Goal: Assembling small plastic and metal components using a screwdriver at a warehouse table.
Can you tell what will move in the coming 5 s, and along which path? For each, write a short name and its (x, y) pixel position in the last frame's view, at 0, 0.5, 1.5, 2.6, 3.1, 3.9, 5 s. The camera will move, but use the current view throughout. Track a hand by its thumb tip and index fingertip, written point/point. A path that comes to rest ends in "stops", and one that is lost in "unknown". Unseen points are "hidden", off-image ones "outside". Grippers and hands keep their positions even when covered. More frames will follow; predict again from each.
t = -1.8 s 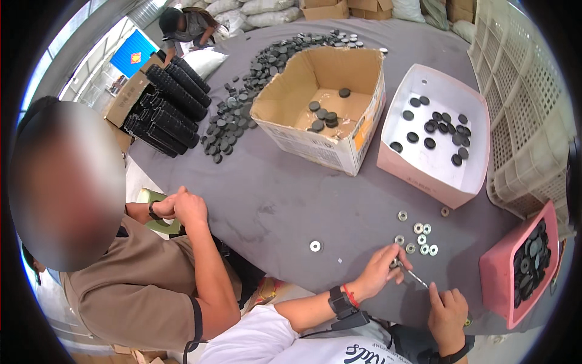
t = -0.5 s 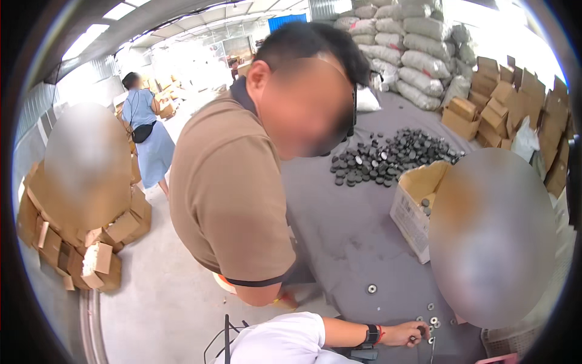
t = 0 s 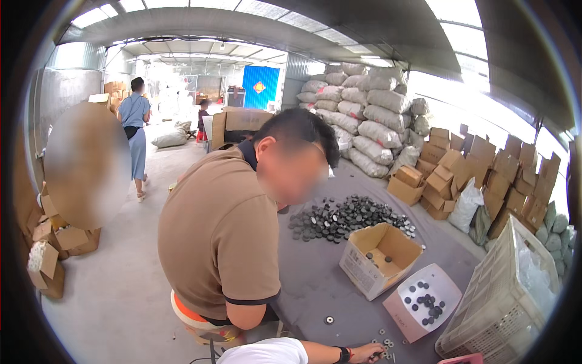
screwdriver with green-black handle: (394, 359) (393, 363) outside outside outside stops
black plastic cap with metal bearing: (375, 356) (374, 357) hidden hidden (396, 315) (387, 314) (364, 338)
left hand: (383, 350)/(384, 356) (382, 353)/(383, 356) (382, 233)/(379, 225) (404, 265)/(402, 268) (399, 310)/(403, 308) (388, 313)/(391, 314) (367, 334)/(366, 336)

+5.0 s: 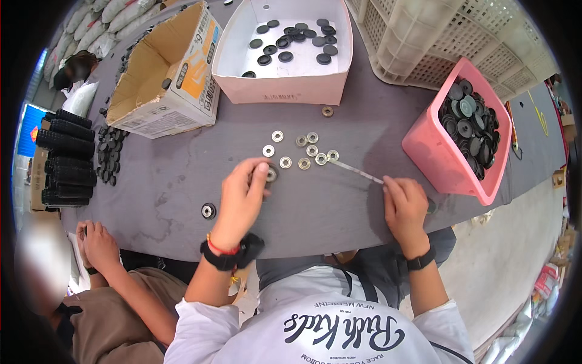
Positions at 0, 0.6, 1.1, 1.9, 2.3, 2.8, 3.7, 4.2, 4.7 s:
screwdriver with green-black handle: (382, 183) (372, 221) (350, 214) (355, 217) (354, 220) (343, 220) (339, 219) (343, 215) (353, 233)
black plastic cap with metal bearing: (269, 174) (308, 192) (290, 186) (291, 192) (289, 196) (291, 190) (278, 190) (283, 185) (296, 199)
left hand: (264, 169)/(269, 167) (298, 184)/(308, 179) (276, 183)/(291, 177) (275, 180)/(302, 185) (275, 179)/(297, 194) (282, 175)/(294, 183) (269, 174)/(282, 184) (271, 173)/(286, 172) (281, 172)/(304, 186)
right hand: (387, 192)/(386, 180) (388, 239)/(374, 212) (366, 234)/(353, 209) (373, 236)/(361, 211) (373, 235)/(356, 211) (359, 233)/(344, 211) (355, 233)/(341, 210) (356, 231)/(345, 208) (364, 247)/(353, 228)

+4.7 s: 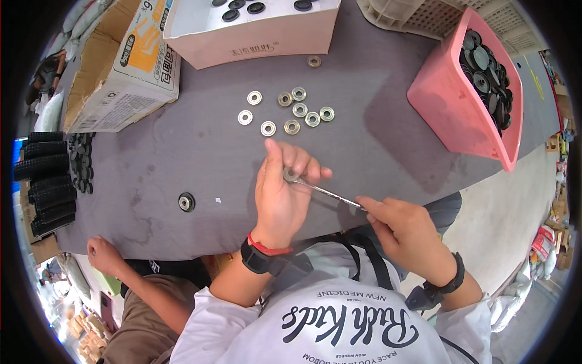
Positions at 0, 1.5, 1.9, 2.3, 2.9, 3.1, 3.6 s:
screwdriver with green-black handle: (362, 207) (372, 202) (393, 203) (384, 201) (400, 190) (388, 192) (364, 194)
black plastic cap with metal bearing: (290, 174) (304, 153) (329, 157) (304, 153) (323, 169) (313, 164) (289, 161)
left hand: (267, 142)/(299, 157) (280, 130)/(299, 140) (312, 131)/(332, 140) (274, 125)/(314, 149) (312, 129)/(336, 163) (300, 128)/(316, 162) (276, 129)/(283, 154)
right hand: (376, 222)/(362, 201) (378, 211)/(366, 195) (398, 212)/(380, 202) (394, 218)/(384, 194) (420, 211)/(402, 182) (399, 206)/(386, 184) (373, 207)/(359, 187)

